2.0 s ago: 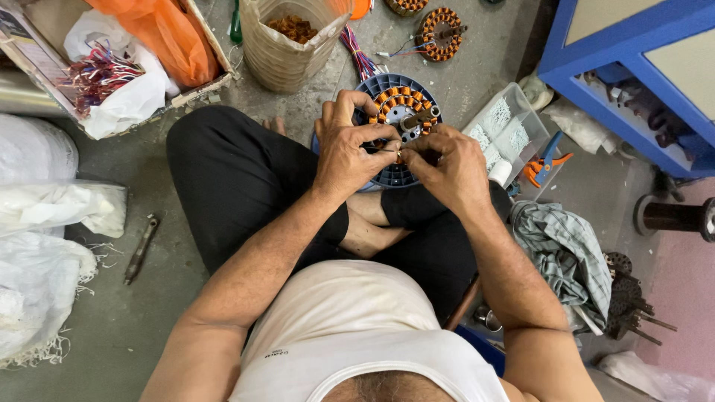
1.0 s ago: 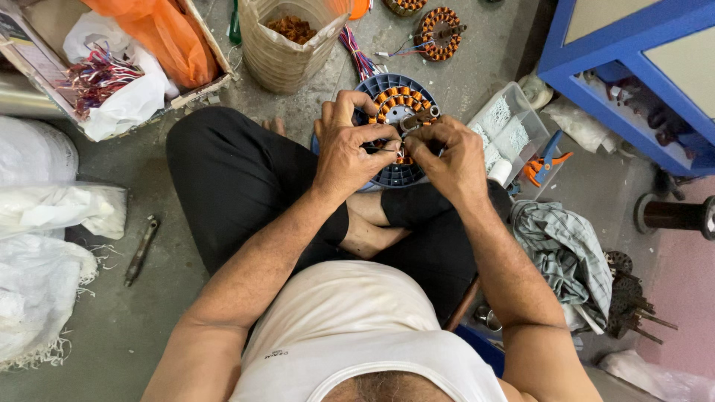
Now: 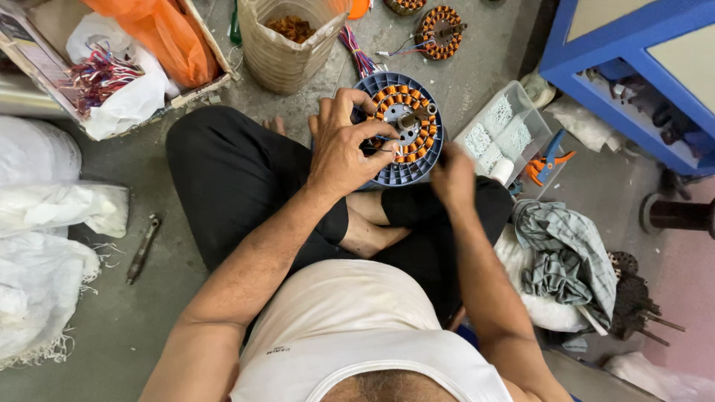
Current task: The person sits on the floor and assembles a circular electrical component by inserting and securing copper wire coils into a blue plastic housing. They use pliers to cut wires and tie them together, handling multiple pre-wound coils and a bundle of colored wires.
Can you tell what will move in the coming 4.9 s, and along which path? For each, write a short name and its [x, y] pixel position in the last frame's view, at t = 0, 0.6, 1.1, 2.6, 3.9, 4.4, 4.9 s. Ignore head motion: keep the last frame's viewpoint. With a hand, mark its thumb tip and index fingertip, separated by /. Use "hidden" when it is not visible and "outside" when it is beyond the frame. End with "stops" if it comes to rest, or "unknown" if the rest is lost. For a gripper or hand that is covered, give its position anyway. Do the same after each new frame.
blue-handled scissors: hidden hidden [472, 183] [448, 179] hidden hidden hidden
left hand: [395, 151]/[392, 139] [398, 150]/[395, 141] [399, 145]/[396, 138] [407, 148]/[403, 140] [379, 139]/[368, 120] [398, 159]/[390, 133] [394, 159]/[390, 149]
right hand: [432, 153]/[433, 144] [401, 152]/[407, 130] [456, 219]/[482, 174] [471, 220]/[455, 178] [402, 154]/[399, 136] [422, 151]/[423, 139] [409, 155]/[419, 150]

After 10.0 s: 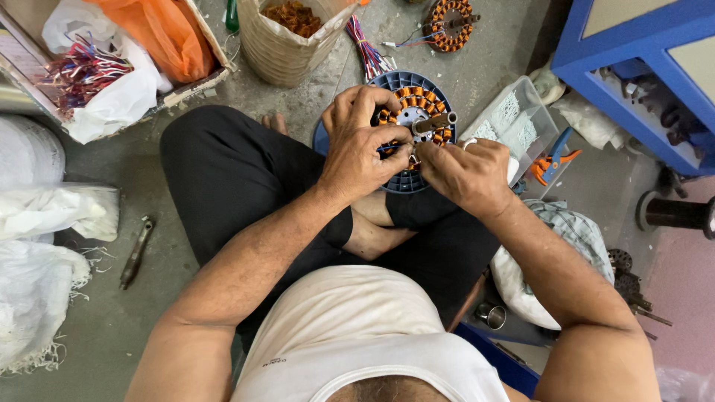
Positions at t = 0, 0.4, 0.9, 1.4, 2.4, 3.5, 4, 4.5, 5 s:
left hand: [409, 154]/[406, 146] [410, 153]/[407, 145] [413, 158]/[409, 141] [383, 187]/[376, 166] [379, 154]/[379, 144] [407, 148]/[407, 140] stops
right hand: [424, 159]/[425, 146] [431, 149]/[429, 146] [432, 146]/[428, 148] [428, 166]/[433, 147] [411, 178]/[410, 163] [423, 151]/[431, 144] [423, 143]/[426, 136] [423, 139]/[424, 134] [416, 152]/[422, 144]

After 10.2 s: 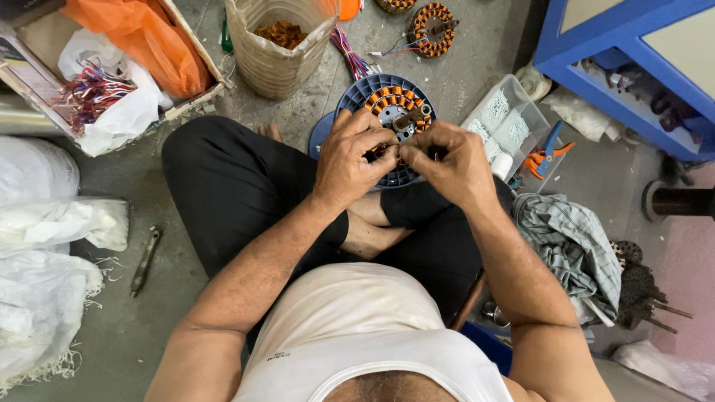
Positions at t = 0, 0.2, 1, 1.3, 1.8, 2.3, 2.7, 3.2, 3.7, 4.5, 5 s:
blue-handled scissors: hidden hidden hidden hidden hidden hidden [488, 175] [455, 179] [455, 178] [453, 172] hidden
left hand: [395, 151]/[393, 140] [396, 151]/[393, 139] [397, 152]/[395, 142] [398, 153]/[395, 142] [407, 154]/[406, 142] [406, 153]/[403, 144] [407, 150]/[405, 141] [404, 150]/[403, 143] [405, 154]/[408, 141] [300, 9]/[290, 3] [385, 141]/[374, 123]
right hand: [406, 154]/[411, 148] [403, 148]/[408, 140] [407, 142]/[412, 135] [437, 135]/[442, 133] [410, 158]/[415, 149] [405, 152]/[414, 137] [460, 199]/[488, 155] [455, 219]/[466, 173] [459, 218]/[464, 175] [437, 189]/[454, 145] [410, 140]/[415, 135]

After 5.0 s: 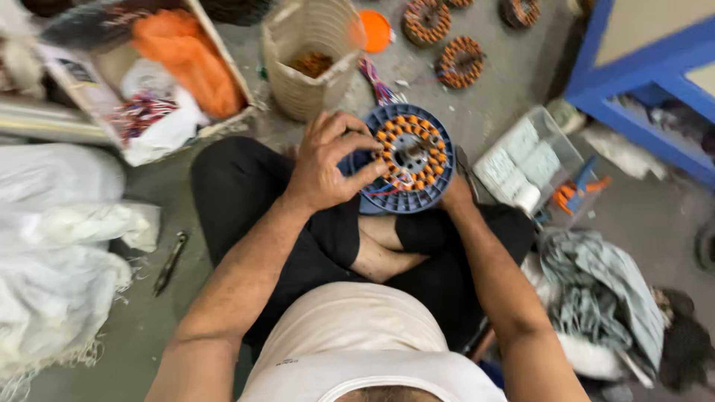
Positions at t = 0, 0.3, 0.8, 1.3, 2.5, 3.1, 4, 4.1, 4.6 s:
copper-wound stator with shaft and lead wires: [409, 152] [409, 162] [413, 159] [419, 162] stops
left hand: [382, 169]/[372, 151] [393, 190]/[387, 177] [394, 192]/[390, 183] stops
right hand: [423, 171]/[429, 166] [455, 180]/[459, 177] [403, 188]/[410, 189] [405, 200]/[412, 187] [413, 190]/[421, 189] [408, 190]/[408, 195] [410, 189]/[417, 186] [408, 194]/[418, 182] [411, 187]/[412, 196]

